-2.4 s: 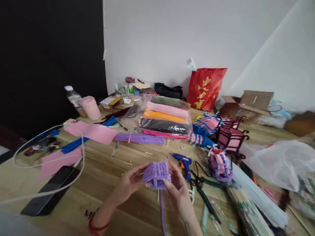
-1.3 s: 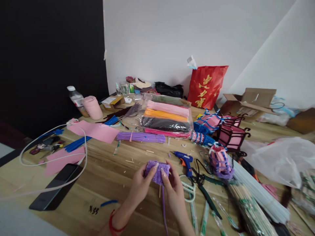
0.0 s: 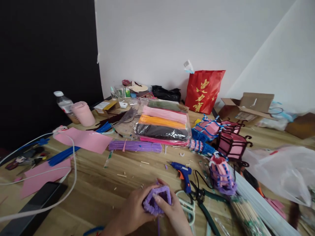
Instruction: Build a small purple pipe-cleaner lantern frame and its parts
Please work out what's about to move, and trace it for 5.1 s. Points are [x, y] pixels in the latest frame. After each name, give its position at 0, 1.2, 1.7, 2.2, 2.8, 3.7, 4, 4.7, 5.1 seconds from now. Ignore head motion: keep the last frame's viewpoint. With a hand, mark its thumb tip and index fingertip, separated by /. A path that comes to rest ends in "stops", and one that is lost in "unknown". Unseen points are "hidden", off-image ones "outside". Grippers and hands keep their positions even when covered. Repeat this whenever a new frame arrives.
purple pipe-cleaner lantern frame: [157, 200] [154, 184] [153, 189] [152, 188] [151, 187] [143, 177] stops
left hand: [160, 216]/[162, 187] [156, 197]/[157, 173] [153, 200]/[155, 176] [155, 203]/[152, 176] [151, 199]/[151, 175] [155, 199]/[163, 181] [163, 210]/[177, 201] [170, 206]/[179, 200] [167, 204]/[176, 191]
right hand: [157, 199]/[158, 182] [156, 187]/[159, 182] [157, 192]/[160, 184] [183, 172]/[179, 181] [188, 181]/[191, 191] [175, 201]/[172, 192] [182, 219]/[175, 212] [180, 216]/[176, 201] [185, 217]/[178, 201]

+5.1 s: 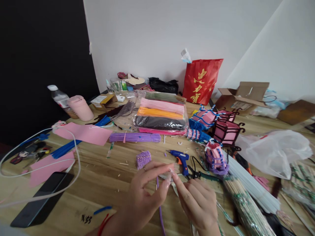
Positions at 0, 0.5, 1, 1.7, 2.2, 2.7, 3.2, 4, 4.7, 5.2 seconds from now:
left hand: [165, 180]/[174, 168] [162, 181]/[174, 172] [162, 177]/[172, 168] [158, 173]/[172, 171] [164, 176]/[172, 174] [163, 175]/[170, 175] [161, 180]/[170, 177] [158, 170]/[165, 174] [158, 178]/[163, 183] [154, 174]/[167, 169]
right hand: [181, 190]/[175, 176] [180, 189]/[177, 176] [177, 188]/[174, 174] [182, 186]/[170, 175] [182, 185]/[169, 175] [181, 185]/[168, 175] [184, 188]/[171, 178] [182, 188]/[170, 175] [180, 185]/[171, 171] [177, 187]/[167, 173]

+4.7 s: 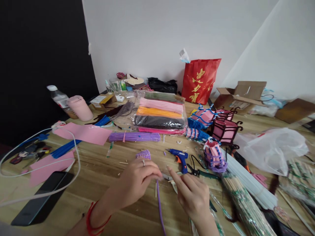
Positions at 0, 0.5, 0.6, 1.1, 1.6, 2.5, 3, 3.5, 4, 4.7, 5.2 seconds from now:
left hand: [157, 175]/[162, 180] [153, 171]/[166, 166] [152, 170]/[166, 167] [158, 172]/[165, 170] [158, 167]/[166, 166] [164, 172]/[172, 172] [167, 176]/[164, 179] [166, 176]/[164, 165] [155, 164]/[159, 161] [155, 159]/[158, 160] [152, 158]/[159, 160]
right hand: [178, 181]/[169, 168] [176, 184]/[166, 170] [176, 183]/[166, 170] [179, 180]/[165, 173] [164, 184]/[159, 182] [180, 163]/[182, 176] [179, 161]/[180, 175] [177, 162]/[174, 170] [169, 172]/[159, 165] [164, 180]/[159, 161] [167, 183]/[158, 165]

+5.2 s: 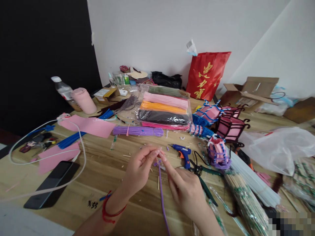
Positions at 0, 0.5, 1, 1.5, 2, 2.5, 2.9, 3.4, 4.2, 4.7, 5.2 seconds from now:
purple pipe-cleaner lantern frame: [148, 147] [148, 147] [148, 147] [148, 147] [148, 147] [139, 149] [134, 156] [137, 159] [134, 160] [134, 160] [140, 160]
short purple pipe-cleaner piece: [156, 164] [156, 164] [156, 164] [156, 164] [156, 164] [156, 164] [156, 164] [156, 164] [157, 162] [156, 156] [149, 161]
short wooden stick: hidden hidden hidden [149, 167] [149, 167] [149, 167] [150, 163] [159, 159] [134, 180] stops
left hand: [158, 152]/[164, 154] [156, 150]/[162, 156] [158, 155]/[163, 161] [147, 152]/[146, 155] [136, 152]/[139, 149] [140, 148]/[140, 143] [131, 148]/[137, 148] [137, 150]/[144, 149] [136, 152]/[139, 151] [137, 151]/[141, 151] [141, 150]/[146, 152]
right hand: [171, 177]/[163, 159] [173, 174]/[172, 156] [168, 163]/[170, 171] [179, 154]/[169, 153] [164, 167]/[160, 176] [155, 169]/[155, 169] [156, 165]/[152, 166] [164, 160]/[163, 160] [163, 165]/[163, 161] [162, 159]/[159, 159] [152, 164]/[147, 166]

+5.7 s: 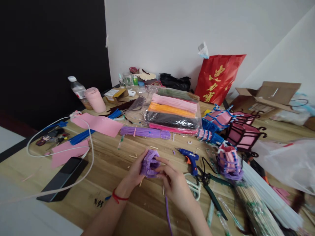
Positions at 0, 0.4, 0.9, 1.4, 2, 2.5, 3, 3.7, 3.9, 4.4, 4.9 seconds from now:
purple pipe-cleaner lantern frame: [150, 164] [152, 166] [156, 166] [157, 164] [145, 154] [156, 157] [167, 171] [170, 170] stops
short purple pipe-cleaner piece: hidden hidden hidden [179, 165] [180, 170] [173, 168] hidden hidden hidden [166, 185] hidden
left hand: [149, 151]/[154, 153] [150, 152]/[156, 154] [157, 162]/[160, 155] [155, 161]/[159, 152] [152, 158]/[151, 154] [151, 154]/[153, 145] [158, 180]/[173, 171] [166, 177]/[168, 164] [166, 179]/[169, 167] [162, 177]/[167, 171] [165, 178]/[171, 165]
right hand: [163, 174]/[155, 173] [163, 179]/[155, 177] [167, 171]/[163, 170] [181, 170]/[180, 167] [182, 175]/[181, 173] [172, 173]/[174, 167] [180, 164]/[172, 157] [178, 171]/[176, 160] [169, 179]/[173, 159] [168, 179]/[172, 160] [172, 176]/[175, 159]

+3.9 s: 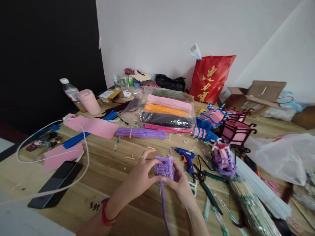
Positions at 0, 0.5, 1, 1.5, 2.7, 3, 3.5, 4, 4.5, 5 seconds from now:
purple pipe-cleaner lantern frame: [164, 168] [164, 170] [166, 170] [170, 170] [168, 172] [168, 171] [171, 170] [169, 171] stops
short purple pipe-cleaner piece: hidden [162, 185] hidden hidden [157, 161] [158, 160] [151, 167] [144, 174] hidden hidden
left hand: [161, 179]/[164, 166] [158, 177]/[162, 171] [160, 177]/[166, 165] [157, 182]/[164, 166] [156, 169]/[162, 168] [153, 172]/[161, 165] [146, 172]/[154, 162] [151, 164]/[149, 166] [152, 164]/[149, 174] [155, 169]/[158, 167]
right hand: [164, 178]/[169, 158] [164, 178]/[168, 160] [168, 176]/[170, 159] [171, 174]/[174, 159] [167, 176]/[170, 160] [169, 174]/[170, 160] [173, 172]/[175, 160] [171, 173]/[173, 161] stops

